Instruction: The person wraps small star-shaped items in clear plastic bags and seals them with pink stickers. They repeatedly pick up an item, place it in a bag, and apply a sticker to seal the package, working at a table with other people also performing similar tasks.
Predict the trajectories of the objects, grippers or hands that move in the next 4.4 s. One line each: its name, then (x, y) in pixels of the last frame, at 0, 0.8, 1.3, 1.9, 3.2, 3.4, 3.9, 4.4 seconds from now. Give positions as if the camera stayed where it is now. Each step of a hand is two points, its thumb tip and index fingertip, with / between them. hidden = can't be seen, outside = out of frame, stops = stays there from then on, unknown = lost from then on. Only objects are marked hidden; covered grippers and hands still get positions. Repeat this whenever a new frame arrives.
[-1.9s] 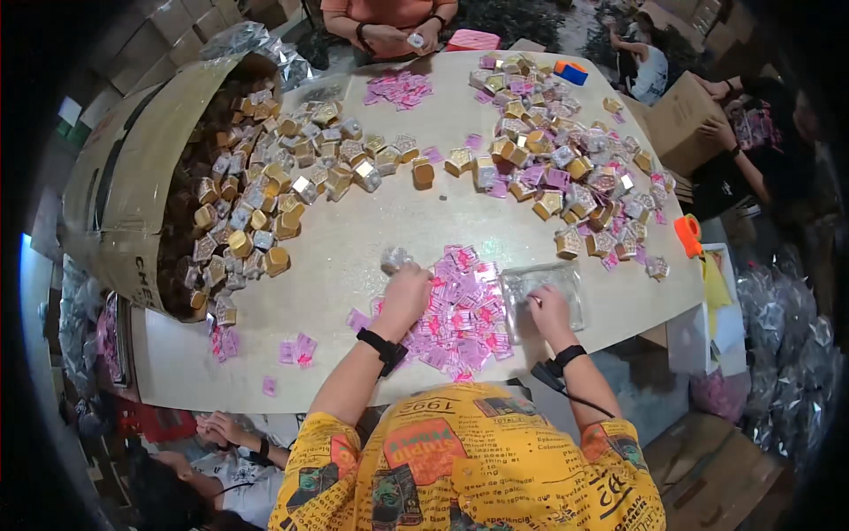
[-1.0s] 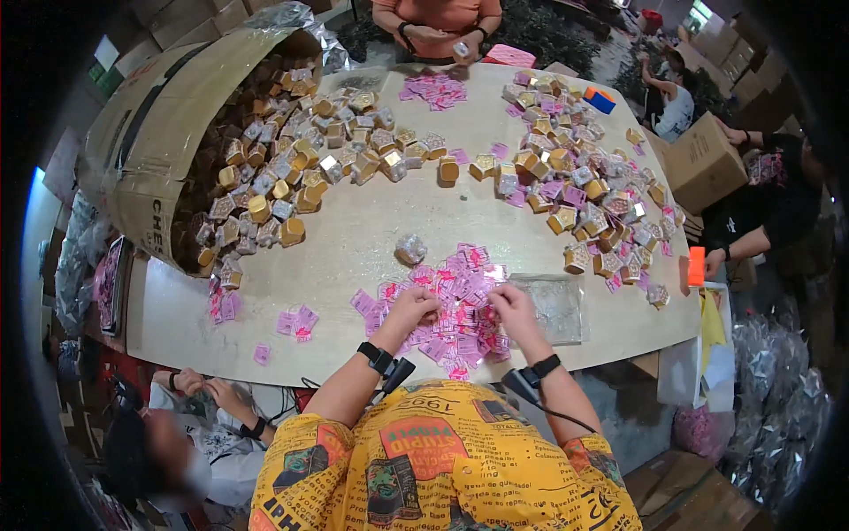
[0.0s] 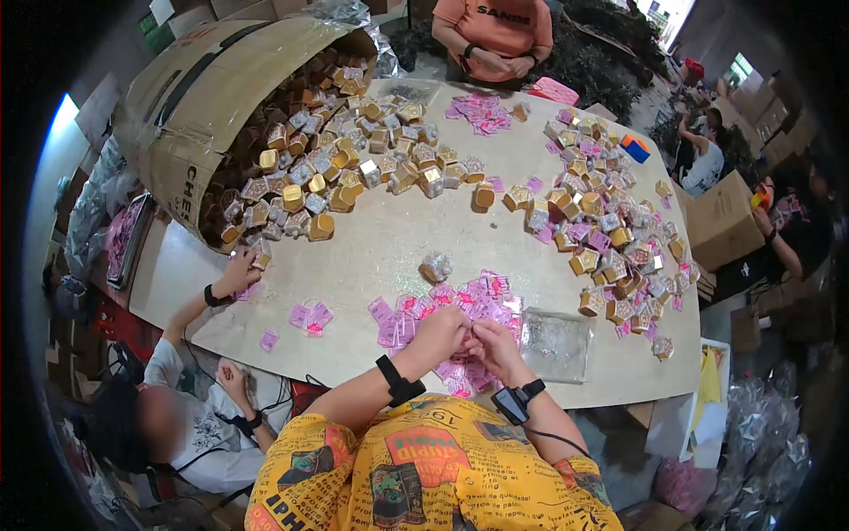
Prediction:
glittery gold house ornament: (435, 267) (435, 267) (435, 267) (450, 268) (474, 286) (473, 291) (486, 307) (533, 242)
pink tag: (471, 328) (475, 327) (473, 312) (494, 294) (492, 277) (492, 284) (505, 320) (535, 265)
left hand: (463, 329)/(461, 328) (469, 333)/(466, 327) (468, 322)/(466, 327) (446, 281)/(448, 258) (463, 296)/(474, 273) (463, 302)/(476, 278) (474, 317)/(482, 291) (418, 253)/(418, 252)
right hand: (478, 325)/(471, 325) (480, 334)/(475, 335) (482, 330)/(482, 328) (491, 310)/(492, 304) (491, 295)/(492, 295) (495, 302)/(495, 303) (502, 307)/(507, 309) (558, 346)/(560, 348)

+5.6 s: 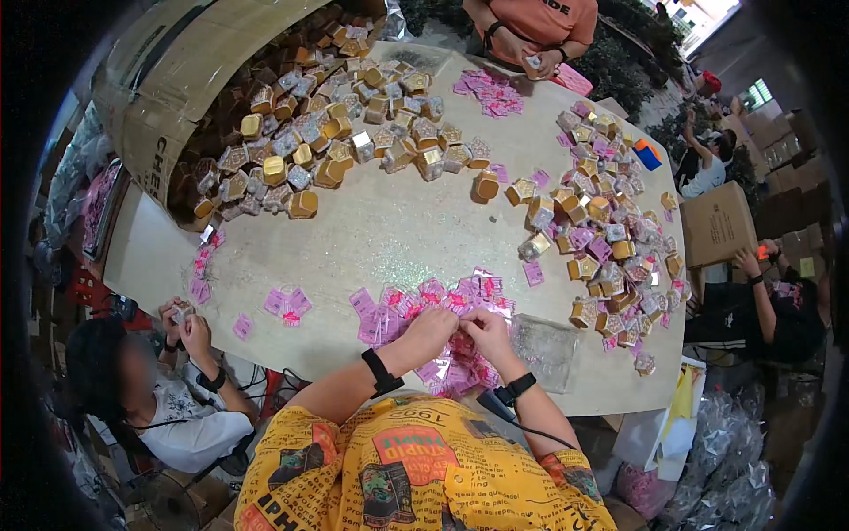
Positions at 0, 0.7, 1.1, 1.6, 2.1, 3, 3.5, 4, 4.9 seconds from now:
pink tag: hidden (475, 280) (483, 278) (472, 293) (465, 305) (482, 293) (494, 299) (505, 304) (507, 360)
glittery gold house ornament: (484, 187) (484, 187) (484, 187) (484, 187) (484, 187) (484, 187) (484, 187) (479, 221) (468, 285)
left hand: (450, 334)/(450, 327) (439, 335)/(443, 323) (473, 281)/(480, 269) (463, 303)/(460, 302) (458, 308)/(455, 307) (471, 305)/(467, 307) (479, 189)/(467, 179) (470, 181)/(472, 157) (460, 300)/(466, 273)
right hand: (466, 321)/(463, 321) (483, 273)/(484, 274) (493, 273)/(487, 271) (481, 293)/(475, 289) (473, 305)/(465, 299) (488, 311)/(488, 306) (524, 294)/(525, 288) (507, 310)/(508, 304) (512, 359)/(512, 354)

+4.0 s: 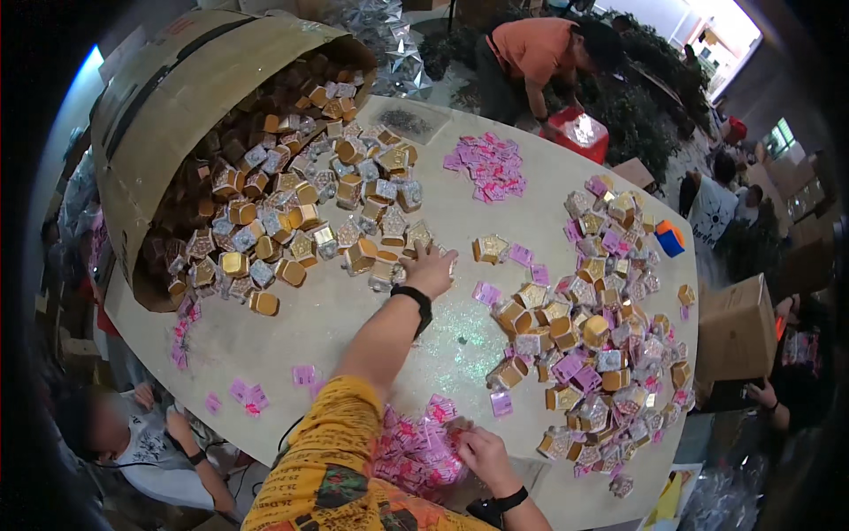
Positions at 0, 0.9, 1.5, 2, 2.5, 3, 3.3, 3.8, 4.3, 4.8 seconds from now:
pink tag: (459, 438) (446, 498) (464, 510) (492, 500) (448, 502) hidden hidden hidden hidden hidden
glittery gold house ornament: (446, 340) (428, 405) (545, 452) stops
glittery gold house ornament: hidden (393, 328) (395, 320) (407, 412) (410, 467) (409, 501) (411, 502) (421, 503) (427, 505) (439, 509)
left hand: (447, 283)/(454, 254) (418, 418)/(429, 390) (408, 336)/(405, 312) (398, 412)/(412, 390) (396, 435)/(425, 438) (398, 443)/(423, 446) (400, 444)/(423, 445) (406, 448)/(427, 451) (407, 457)/(424, 456) (413, 463)/(430, 460)
right hand: (460, 444)/(461, 438) (451, 498)/(452, 494) (462, 518)/(464, 516) (487, 499)/(488, 495) (458, 504)/(460, 505) (450, 511)/(450, 514) (452, 513)/(455, 516) (458, 514)/(463, 517) (463, 512)/(470, 508) (476, 514)/(476, 506)

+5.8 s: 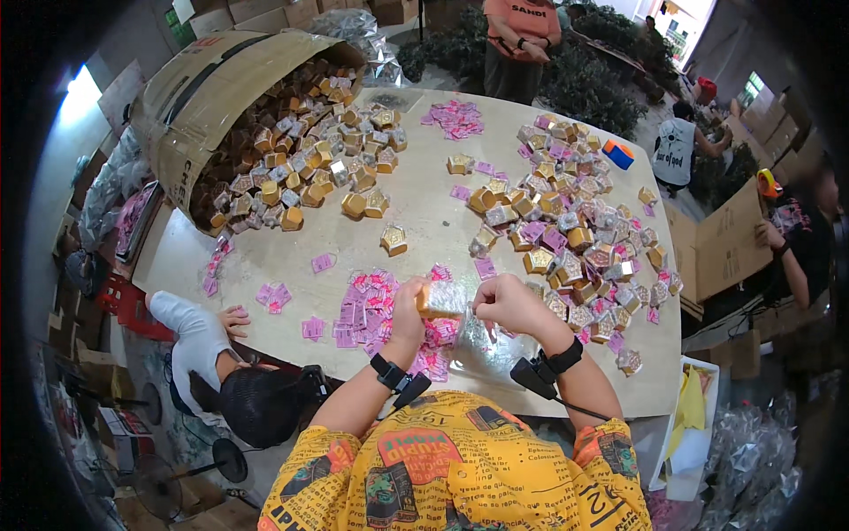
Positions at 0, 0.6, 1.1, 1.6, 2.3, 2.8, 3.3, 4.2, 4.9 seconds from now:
left hand: (416, 285)/(433, 287) (424, 279)/(440, 279) (422, 280)/(439, 279) (420, 281)/(436, 283) (419, 284)/(438, 284) (422, 288)/(437, 288) (420, 293)/(439, 297) (431, 302)/(441, 300) (425, 305)/(429, 298)

